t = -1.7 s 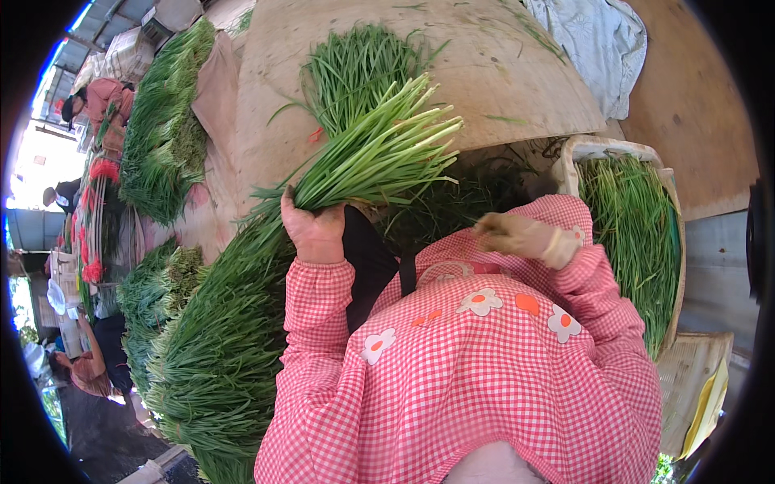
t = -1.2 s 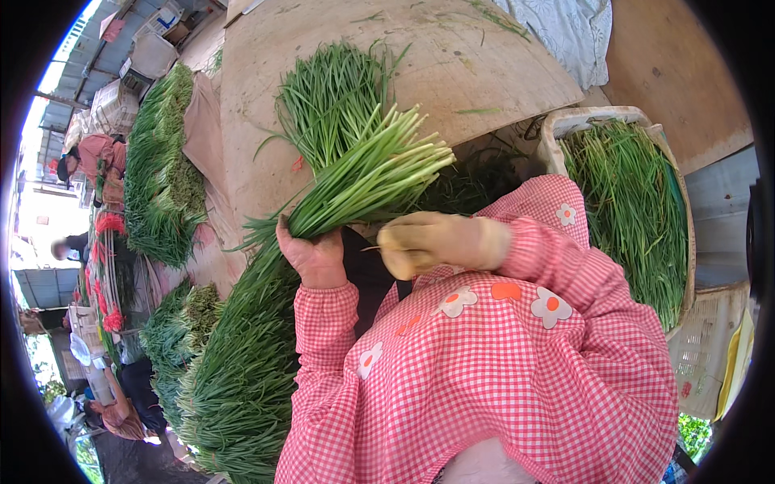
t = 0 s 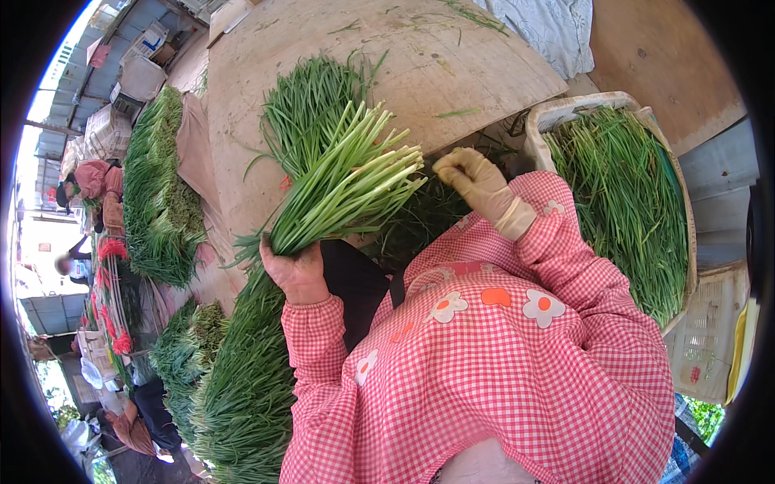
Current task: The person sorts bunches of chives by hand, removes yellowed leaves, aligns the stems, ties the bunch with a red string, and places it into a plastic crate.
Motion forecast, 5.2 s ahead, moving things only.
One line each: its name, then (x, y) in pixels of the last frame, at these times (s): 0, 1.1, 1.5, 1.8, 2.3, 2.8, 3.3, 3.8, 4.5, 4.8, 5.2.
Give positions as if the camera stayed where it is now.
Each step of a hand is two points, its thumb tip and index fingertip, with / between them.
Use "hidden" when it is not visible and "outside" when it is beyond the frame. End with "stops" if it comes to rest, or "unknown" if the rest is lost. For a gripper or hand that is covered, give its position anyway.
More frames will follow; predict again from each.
small bunch of green chives: (332, 194) (356, 211) (298, 208) (294, 213) (301, 219) (311, 219) (296, 195) (356, 86) (433, 120) (403, 139) (424, 146)
left hand: (264, 233)/(278, 210) (271, 200)/(283, 209) (213, 203)/(229, 196) (213, 210)/(223, 189) (221, 212)/(231, 193) (239, 201)/(250, 188) (239, 169)/(249, 167) (385, 92)/(381, 85) (393, 185)/(425, 171) (431, 199)/(437, 193) (426, 201)/(440, 197)
right hand: (443, 174)/(444, 169) (455, 148)/(457, 135) (531, 128)/(533, 122) (462, 173)/(451, 138) (463, 145)/(459, 131) (415, 224)/(415, 221) (467, 193)/(466, 187) (391, 201)/(410, 112) (424, 129)/(407, 142) (431, 164)/(416, 174) (447, 187)/(437, 195)

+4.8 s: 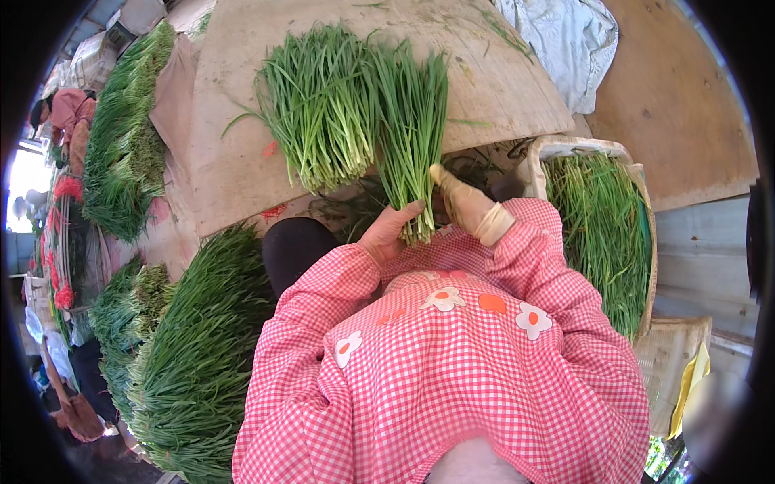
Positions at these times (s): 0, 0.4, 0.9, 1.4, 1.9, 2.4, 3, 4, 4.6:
small bunch of green chives: (412, 133) (429, 146) (431, 146) (440, 146) (429, 149) (432, 148) (424, 136) (441, 146) (439, 135)
left hand: (424, 202)/(429, 196) (419, 203)/(432, 201) (426, 211)/(438, 209) (430, 228)/(434, 222) (424, 213)/(433, 216) (426, 205)/(437, 209) (420, 194)/(438, 196) (431, 212)/(444, 213) (441, 216)/(442, 203)
right hand: (438, 167)/(414, 172) (444, 193)/(429, 198) (431, 206)/(425, 201) (512, 125)/(506, 115) (478, 170)/(471, 156) (434, 241)/(438, 238) (490, 262)/(477, 255) (467, 176)/(470, 167) (617, 131)/(608, 140)

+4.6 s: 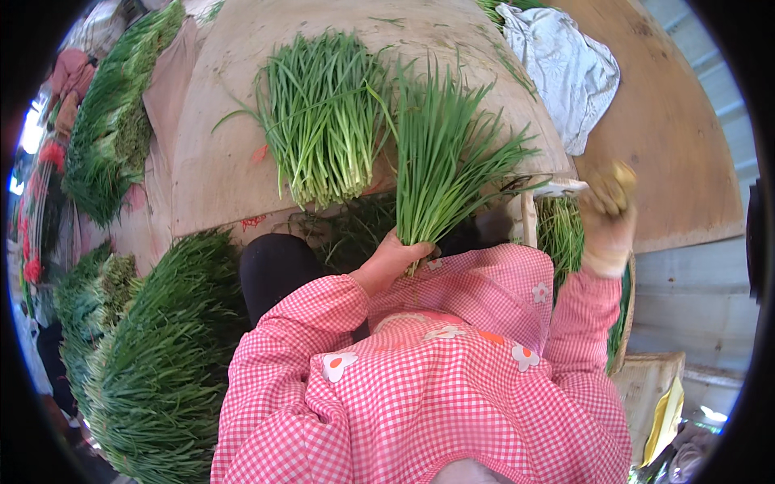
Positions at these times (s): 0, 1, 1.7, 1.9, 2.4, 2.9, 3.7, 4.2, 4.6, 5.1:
small bunch of green chives: (440, 163) (472, 176) (450, 166) (457, 163) (457, 177) (454, 179) (460, 170) (450, 184) (448, 179) (456, 176)
left hand: (432, 247)/(433, 233) (430, 246)/(420, 213) (437, 244)/(433, 227) (438, 249)/(429, 228) (441, 245)/(447, 237) (435, 239)/(440, 238) (439, 245)/(441, 233) (415, 225)/(437, 232) (435, 246)/(438, 233) (435, 262)/(440, 243)
right hand: (619, 181)/(611, 188) (433, 245)/(433, 244) (433, 252)/(442, 246) (423, 233)/(443, 230) (446, 233)/(446, 232) (417, 288)/(417, 279) (452, 228)/(436, 216) (460, 225)/(445, 215) (442, 248)/(435, 256) (493, 204)/(498, 196)

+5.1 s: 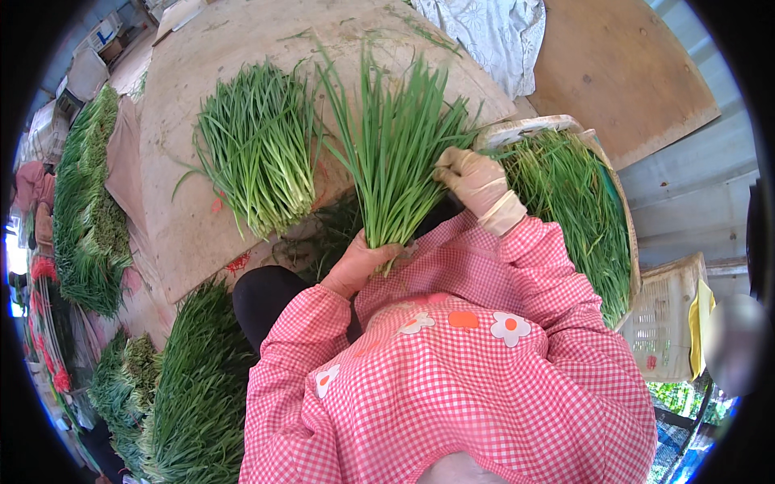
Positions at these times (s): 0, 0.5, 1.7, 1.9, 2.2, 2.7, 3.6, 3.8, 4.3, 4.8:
small bunch of green chives: (395, 160) (388, 161) (401, 169) (396, 173) (394, 175) (398, 172) (401, 171) (396, 166) (412, 156) (415, 157)
left hand: (402, 247)/(403, 227) (399, 236)/(399, 223) (395, 239)/(400, 224) (379, 228)/(398, 223) (377, 227)/(398, 223) (399, 243)/(402, 229) stops
right hand: (440, 172)/(444, 163) (480, 187)/(481, 182) (399, 226)/(388, 219) (407, 218)/(396, 217) (406, 221)/(396, 221) (400, 221)/(385, 233) (414, 257)/(418, 262) (426, 291)/(426, 288) (421, 208)/(411, 201) (439, 203)/(429, 190)

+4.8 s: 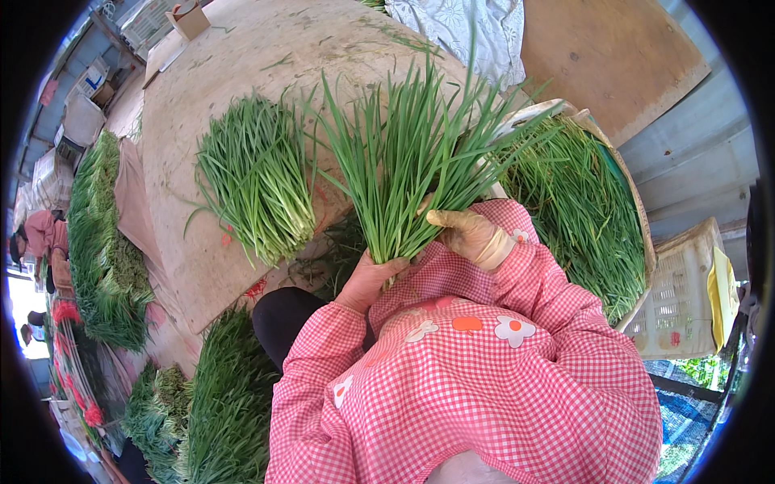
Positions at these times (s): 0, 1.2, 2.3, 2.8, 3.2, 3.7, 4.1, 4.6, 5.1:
small bunch of green chives: (406, 169) (421, 152) (322, 163) (316, 172) (295, 141) (413, 143) (399, 74) (284, 125) (263, 165)
left hand: (406, 260)/(407, 239) (417, 257)/(392, 219) (357, 168)/(358, 149) (345, 173)/(347, 153) (349, 173)/(349, 168) (414, 211)/(371, 167) (404, 127)/(372, 78) (333, 123)/(316, 112) (303, 157)/(293, 148)
right hand: (434, 212)/(423, 201) (404, 207)/(399, 203) (444, 268)/(449, 267) (430, 269)/(433, 279) (445, 266)/(437, 228) (391, 194)/(387, 181) (372, 119)/(368, 100) (334, 119)/(329, 112) (398, 215)/(387, 209)

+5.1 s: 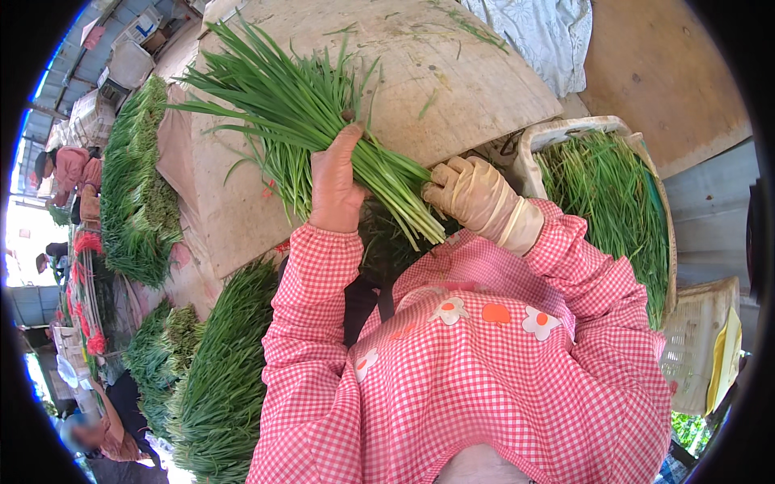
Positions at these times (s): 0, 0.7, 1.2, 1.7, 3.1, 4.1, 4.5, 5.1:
small bunch of green chives: (317, 127) (280, 153) (292, 176) (312, 201) (242, 200) (309, 137) stops
left hand: (358, 126)/(350, 115) (320, 140)/(309, 131) (284, 153)/(280, 150) (280, 175)/(286, 175) (246, 199)/(254, 166) (326, 151)/(276, 129) (335, 156)/(279, 135) (323, 156)/(274, 140)
right hand: (442, 198)/(432, 190) (443, 213)/(449, 208) (458, 213)/(460, 209) (404, 226)/(393, 221) (325, 288)/(317, 229) (367, 155)/(372, 160) (354, 174)/(348, 167) (378, 172)/(379, 168)

